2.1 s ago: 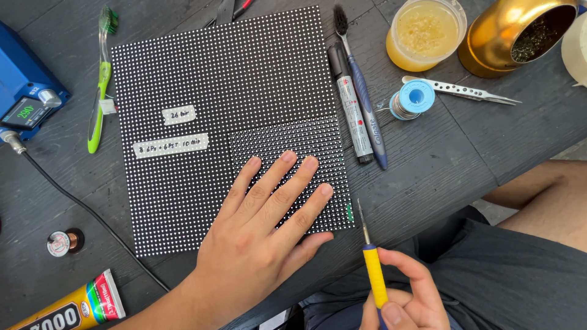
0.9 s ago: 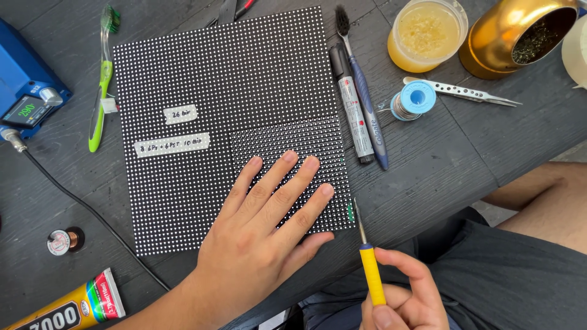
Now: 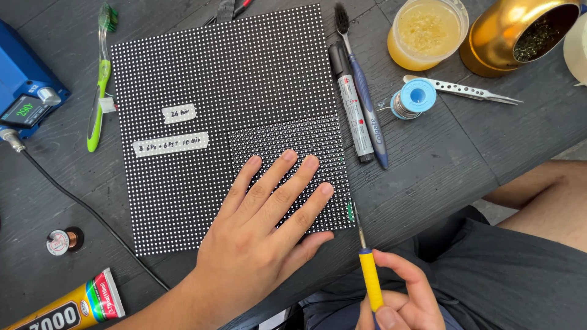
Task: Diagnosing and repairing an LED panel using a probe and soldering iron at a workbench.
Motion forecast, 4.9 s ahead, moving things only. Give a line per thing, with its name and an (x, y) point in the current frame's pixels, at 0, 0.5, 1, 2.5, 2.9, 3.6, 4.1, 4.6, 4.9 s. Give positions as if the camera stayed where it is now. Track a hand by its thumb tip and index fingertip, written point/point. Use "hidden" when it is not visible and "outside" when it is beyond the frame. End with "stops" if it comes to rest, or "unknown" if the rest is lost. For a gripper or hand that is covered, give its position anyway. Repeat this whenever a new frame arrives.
soldering iron with yellow and blue handle: (371, 280) (370, 279) (381, 276) (396, 256) (380, 271) (373, 265) stops
right hand: (380, 308)/(374, 253) (373, 309)/(376, 253) (387, 308)/(384, 249) (393, 284)/(397, 232) (379, 298)/(382, 245) (384, 288)/(369, 242) (388, 291)/(368, 244) (384, 289)/(367, 244) (378, 293)/(369, 241)

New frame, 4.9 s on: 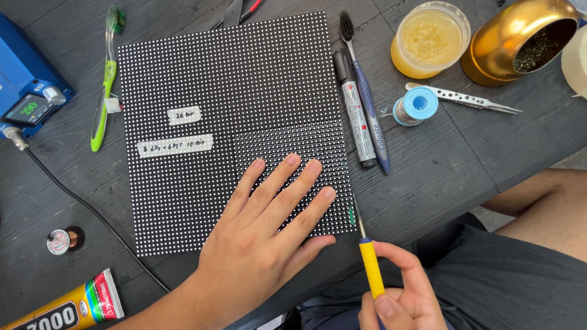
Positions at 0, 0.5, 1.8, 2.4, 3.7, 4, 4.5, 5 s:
soldering iron with yellow and blue handle: (372, 269) (371, 268) (412, 232) (408, 258) (374, 271) stops
right hand: (379, 297)/(370, 245) (370, 300)/(373, 244) (401, 257)/(399, 224) (393, 286)/(399, 233) (382, 298)/(369, 246) (382, 298)/(369, 247) (385, 302)/(371, 249) (374, 306)/(370, 249)

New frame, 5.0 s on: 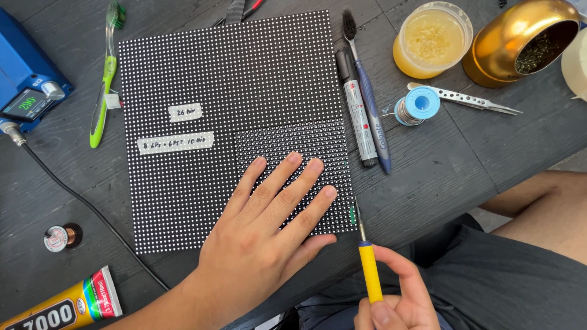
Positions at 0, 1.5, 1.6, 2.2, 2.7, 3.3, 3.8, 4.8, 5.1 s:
soldering iron with yellow and blue handle: (371, 272) (410, 221) (407, 221) (406, 245) (431, 273) (457, 286) (400, 304) (366, 285) (367, 284)
right hand: (375, 304)/(371, 248) (404, 245)/(399, 205) (402, 243)/(398, 206) (403, 272)/(396, 226) (435, 310)/(439, 270) (429, 323)/(435, 320) outside/(402, 292) outside/(342, 298) (356, 325)/(344, 299)

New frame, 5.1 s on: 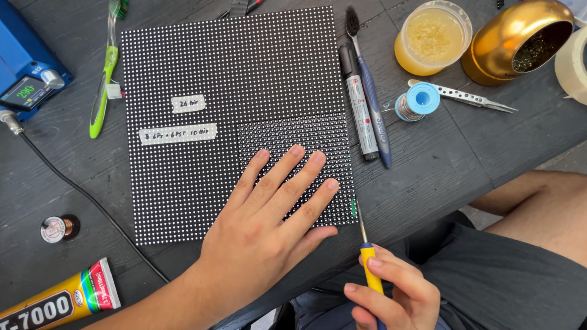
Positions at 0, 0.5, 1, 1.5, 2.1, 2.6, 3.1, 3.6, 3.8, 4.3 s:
soldering iron with yellow and blue handle: (372, 272) (370, 273) (368, 272) (375, 271) (372, 270) (372, 264) (369, 262) (376, 256) (372, 266) (373, 270)
right hand: (363, 311)/(350, 287) (365, 311)/(351, 287) (360, 312)/(345, 284) (368, 311)/(353, 285) (367, 308)/(351, 283) (364, 301)/(347, 276) (359, 305)/(344, 271) (358, 304)/(350, 265) (358, 316)/(348, 275) (362, 319)/(351, 282)

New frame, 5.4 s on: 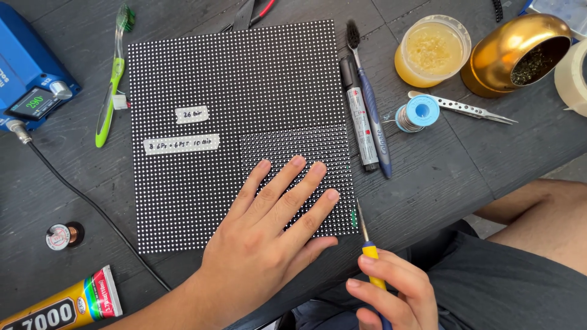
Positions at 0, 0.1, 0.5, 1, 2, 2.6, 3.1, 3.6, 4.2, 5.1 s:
soldering iron with yellow and blue handle: (375, 270) (375, 269) (372, 265) (371, 262) (373, 263) (370, 266) (369, 264) (368, 260) (436, 280) (452, 301)
left hand: (337, 237)/(334, 196) (337, 238)/(334, 197) (337, 237)/(334, 195) (337, 236)/(334, 195) (337, 239)/(332, 195) (337, 238)/(332, 195) (337, 239)/(332, 195) (337, 239)/(332, 196) (336, 241)/(332, 197) (338, 250)/(359, 213)
right hand: (368, 315)/(352, 284) (368, 314)/(350, 282) (364, 310)/(348, 275) (361, 303)/(345, 272) (362, 285)/(342, 278) (362, 291)/(340, 280) (358, 288)/(337, 280) (360, 284)/(336, 277) (413, 315)/(393, 295) outside/(430, 319)

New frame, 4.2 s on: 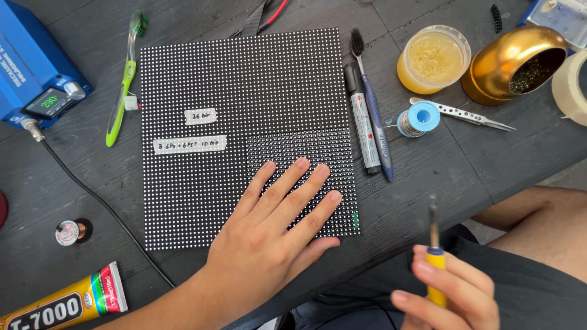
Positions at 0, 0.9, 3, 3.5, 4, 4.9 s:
soldering iron with yellow and blue handle: (437, 279) (452, 299) hidden hidden (386, 237) (374, 239)
left hand: (340, 239)/(337, 196) (341, 247)/(363, 211) (326, 178)/(324, 151) (329, 184)/(326, 159) (349, 232)/(341, 173) (341, 220)/(334, 171)
right hand: (414, 311)/(395, 293) outside/(430, 316) unknown

